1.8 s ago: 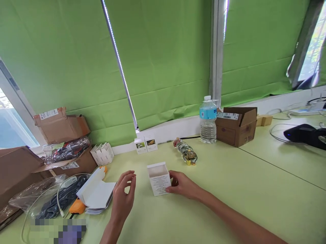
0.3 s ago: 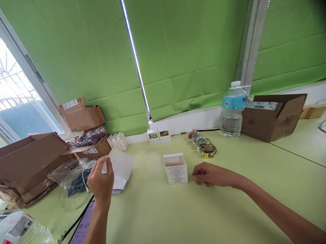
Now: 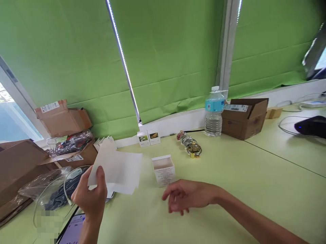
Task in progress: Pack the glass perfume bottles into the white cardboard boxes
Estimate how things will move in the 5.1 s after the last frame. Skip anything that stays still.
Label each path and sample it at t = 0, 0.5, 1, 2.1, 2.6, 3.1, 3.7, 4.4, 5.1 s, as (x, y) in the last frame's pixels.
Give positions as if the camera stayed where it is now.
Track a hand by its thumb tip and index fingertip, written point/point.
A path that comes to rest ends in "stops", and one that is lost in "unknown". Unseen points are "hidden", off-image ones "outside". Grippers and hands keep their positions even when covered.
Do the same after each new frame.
white perfume box: (164, 171) (164, 171) (164, 171) (164, 171) (177, 184) (175, 184) (175, 185) stops
white folded cardboard insert: (117, 168) (156, 179) (159, 183) (171, 159) (173, 158) (173, 161) (171, 164) (170, 167) (169, 169)
left hand: (100, 169)/(94, 166) (146, 205)/(144, 175) (153, 180)/(150, 167) (161, 179)/(155, 166) (165, 186)/(160, 175) (163, 186)/(158, 172) (163, 187)/(158, 173) (163, 186)/(158, 173) (163, 186)/(156, 169)
right hand: (175, 211)/(165, 201) (170, 189)/(159, 181) (171, 191)/(161, 182) (179, 160)/(176, 159) (180, 158)/(177, 155) (178, 162)/(177, 160) (180, 163)/(178, 149) (182, 162)/(178, 161) (178, 167)/(173, 161)

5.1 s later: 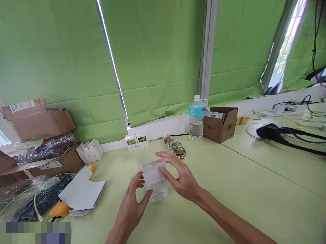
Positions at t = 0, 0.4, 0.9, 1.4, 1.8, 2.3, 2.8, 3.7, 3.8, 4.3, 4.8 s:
white perfume box: (157, 188) (157, 188) (156, 188) (152, 183) (140, 173) (140, 172) (135, 168) (133, 167) stops
white folded cardboard insert: (154, 173) (153, 173) (152, 175) (149, 176) (138, 166) (138, 166) (133, 162) hidden hidden hidden hidden
round glass perfume bottle: (180, 152) (180, 152) (180, 152) (180, 152) (180, 152) (180, 152) (180, 152) (181, 155) (180, 158) (176, 168) (165, 178)
left hand: (148, 191)/(142, 173) (148, 190)/(141, 173) (147, 190)/(138, 171) (151, 193)/(150, 183) (140, 185)/(136, 174) (140, 185)/(135, 176) (134, 180)/(130, 174) (130, 179)/(122, 174) (134, 182)/(129, 179) (147, 191)/(146, 189) (151, 193)/(148, 185)
right hand: (162, 170)/(158, 164) (163, 172)/(156, 164) (160, 182)/(156, 183) (161, 179)/(154, 171) (162, 174)/(157, 173) (170, 161)/(169, 164) (186, 156)/(185, 147) (184, 158)/(182, 154) (184, 160)/(182, 156) (181, 171)/(177, 166) (171, 181)/(166, 174)

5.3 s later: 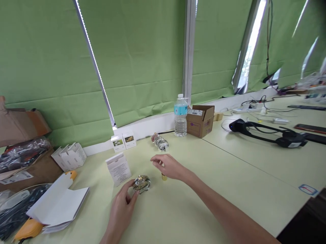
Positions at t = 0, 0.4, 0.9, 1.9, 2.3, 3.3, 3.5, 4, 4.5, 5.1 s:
gold perfume cap: (164, 177) (164, 177) (164, 177) (164, 177) (164, 177) (164, 177) (163, 176) (151, 168) (137, 175) (137, 177)
right hand: (156, 165)/(151, 165) (170, 170)/(167, 168) (148, 169)/(146, 170) (142, 179)/(134, 177) (142, 180)/(134, 178) (154, 166)/(151, 169) (164, 174)/(161, 170) (153, 168)/(150, 166) (140, 177)/(136, 174) (139, 178)/(136, 178)

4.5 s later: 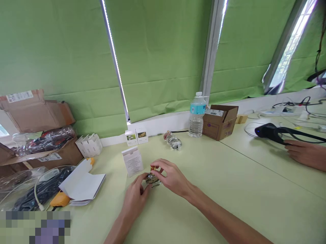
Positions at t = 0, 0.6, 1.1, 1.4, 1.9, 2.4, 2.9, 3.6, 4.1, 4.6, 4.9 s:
white perfume box: (132, 161) (132, 161) (132, 161) (132, 161) (140, 164) (147, 169) (148, 171) (150, 170) (153, 173) (156, 177) (157, 177)
round glass perfume bottle: (153, 179) (153, 179) (155, 179) (154, 180) (157, 163) (154, 166) (152, 171) (153, 174) (154, 178) hidden hidden
gold perfume cap: (153, 168) (153, 170) (154, 172) (153, 171) (163, 159) (167, 165) (161, 170) (152, 175) (150, 181) hidden hidden
left hand: (149, 185)/(150, 176) (149, 185)/(149, 176) (150, 185)/(149, 175) (132, 170)/(123, 161) (137, 173)/(134, 163) (142, 177)/(141, 167) (143, 180)/(143, 169) (142, 181)/(143, 169) (142, 183)/(146, 172) (143, 185)/(149, 174) (144, 185)/(151, 175)
right hand: (154, 171)/(151, 168) (153, 172)/(150, 172) (156, 183)/(154, 173) (156, 180)/(158, 180) (161, 168)/(161, 162) (164, 169)/(158, 159) (161, 175)/(154, 165) (159, 180)/(153, 173) (153, 180)/(152, 182) (158, 185)/(155, 191) (159, 187)/(158, 194)

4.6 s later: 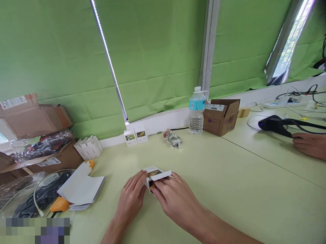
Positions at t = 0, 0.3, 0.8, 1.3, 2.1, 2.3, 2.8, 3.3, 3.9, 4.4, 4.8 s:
white perfume box: (155, 178) (157, 178) (158, 179) (159, 180) (158, 182) (157, 182) (156, 181) (150, 172) (149, 174) stops
round glass perfume bottle: hidden hidden hidden hidden hidden hidden (156, 182) (150, 173) (149, 173) hidden hidden
gold perfume cap: hidden hidden hidden hidden hidden hidden (157, 182) (150, 171) (149, 171) hidden hidden
left hand: (143, 186)/(149, 175) (143, 186)/(150, 176) (144, 187)/(151, 177) (145, 187)/(152, 178) (145, 187)/(152, 176) (145, 187)/(150, 176) (142, 186)/(147, 173) (144, 183)/(140, 170) (143, 184)/(143, 171) (141, 179)/(141, 170) (143, 184)/(144, 173)
right hand: (157, 187)/(154, 193) (158, 188)/(157, 196) (160, 190)/(164, 199) (161, 190)/(165, 201) (164, 184)/(166, 194) (160, 183)/(165, 191) (161, 178)/(170, 186) (164, 166)/(164, 167) (160, 173)/(156, 174) (161, 168)/(160, 162) (160, 167)/(155, 160)

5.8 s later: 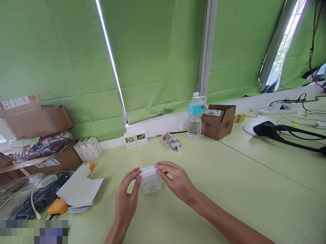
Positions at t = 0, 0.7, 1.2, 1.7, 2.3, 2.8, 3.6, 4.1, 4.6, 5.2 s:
white perfume box: (151, 180) (151, 179) (148, 181) (148, 183) (142, 167) (131, 145) (130, 141) stops
white perfume box: (95, 148) (95, 148) (95, 148) (95, 148) (95, 148) (95, 148) (95, 148) (94, 147) (97, 147) (144, 158)
left hand: (140, 180)/(141, 172) (143, 183)/(143, 175) (145, 187)/(134, 167) (147, 189)/(144, 179) (135, 179)/(133, 190) (138, 186)/(139, 190) (133, 177)/(135, 185) (133, 181)/(134, 183) (133, 179)/(133, 185) (133, 178)/(131, 171)
right hand: (160, 170)/(154, 168) (160, 174)/(156, 166) (154, 200)/(147, 182) (156, 189)/(154, 181) (146, 173)/(147, 166) (135, 151)/(138, 148) (123, 154)/(124, 156) (91, 155)/(90, 151) (95, 156)/(91, 155) (130, 170)/(130, 160)

